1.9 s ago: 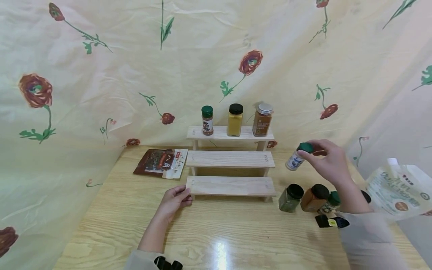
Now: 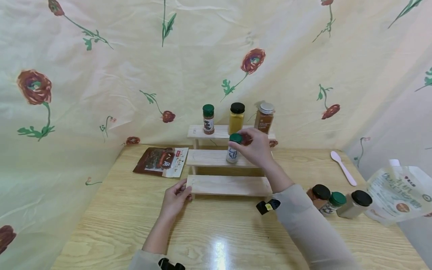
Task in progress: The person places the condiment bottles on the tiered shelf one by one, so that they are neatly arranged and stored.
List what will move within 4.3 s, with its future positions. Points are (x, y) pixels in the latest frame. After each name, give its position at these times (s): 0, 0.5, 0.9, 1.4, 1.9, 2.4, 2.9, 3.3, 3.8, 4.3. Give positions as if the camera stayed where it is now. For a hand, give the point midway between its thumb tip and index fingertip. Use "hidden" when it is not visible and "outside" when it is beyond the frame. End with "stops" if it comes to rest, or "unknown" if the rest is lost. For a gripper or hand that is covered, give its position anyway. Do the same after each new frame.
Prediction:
green-capped shaker with white and blue label: (234, 149) (221, 147) (211, 147) (208, 148) stops
right hand: (239, 139) (225, 138) (214, 138) (211, 139) (217, 143) (235, 150) (253, 157) (265, 163) (282, 166) (296, 173)

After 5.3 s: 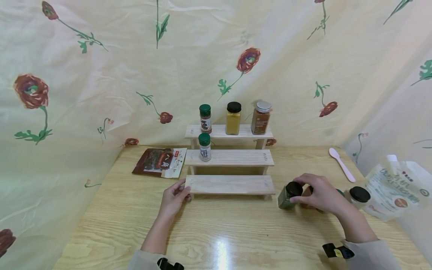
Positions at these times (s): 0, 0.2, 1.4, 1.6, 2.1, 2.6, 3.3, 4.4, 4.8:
black-capped jar of green herbs: (289, 195) (289, 195) (283, 166) (281, 163) (268, 157) (255, 153) (235, 148) stops
right hand: (297, 192) (297, 191) (294, 159) (291, 156) (278, 150) (262, 146) (241, 141) (267, 152) (281, 159)

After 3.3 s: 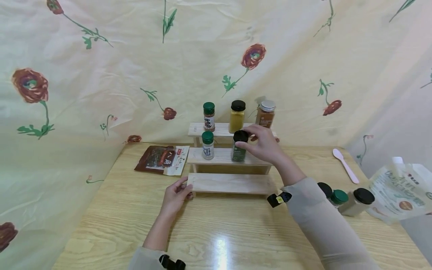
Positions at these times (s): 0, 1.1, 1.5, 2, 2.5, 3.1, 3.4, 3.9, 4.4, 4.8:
black-capped jar of orange-red spice: (324, 190) (324, 190) (324, 190) (324, 190) (324, 190) (317, 196) (317, 196) (315, 184) (306, 168) (297, 160)
right hand: (245, 139) (271, 151) (285, 157) (305, 167) (319, 179) (325, 191) (326, 190) (323, 179) (316, 162) (306, 154)

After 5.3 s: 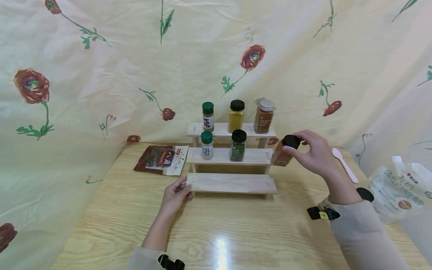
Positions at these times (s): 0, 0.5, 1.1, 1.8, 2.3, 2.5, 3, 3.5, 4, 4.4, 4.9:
black-capped jar of orange-red spice: (284, 151) (269, 147) stops
green-capped pepper shaker with dark lettering: (330, 203) (330, 203) (330, 203) (330, 203) (330, 203) (330, 203) (334, 202) (331, 197) (322, 188) (303, 181) (279, 179)
right hand: (294, 144) (276, 141) (276, 140) (309, 158) (331, 174) (338, 181) (343, 194) (340, 193) (330, 184) (311, 177) (288, 174)

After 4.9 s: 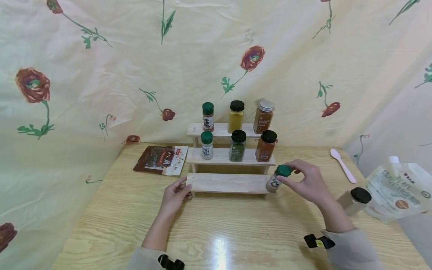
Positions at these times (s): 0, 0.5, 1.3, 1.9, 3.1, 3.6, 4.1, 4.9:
green-capped pepper shaker with dark lettering: (278, 178) (258, 179) (236, 177) (220, 175) stops
right hand: (287, 175) (265, 174) (240, 173) (225, 171) (278, 175) (303, 178) (340, 179) (365, 191)

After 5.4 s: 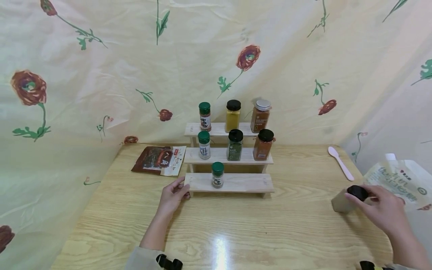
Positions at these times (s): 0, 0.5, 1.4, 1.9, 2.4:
black-capped jar of beige powder: (348, 200) (330, 195) (293, 179) (276, 174) (260, 175)
right hand: (358, 192) (340, 188) (303, 175) (287, 169) (270, 168)

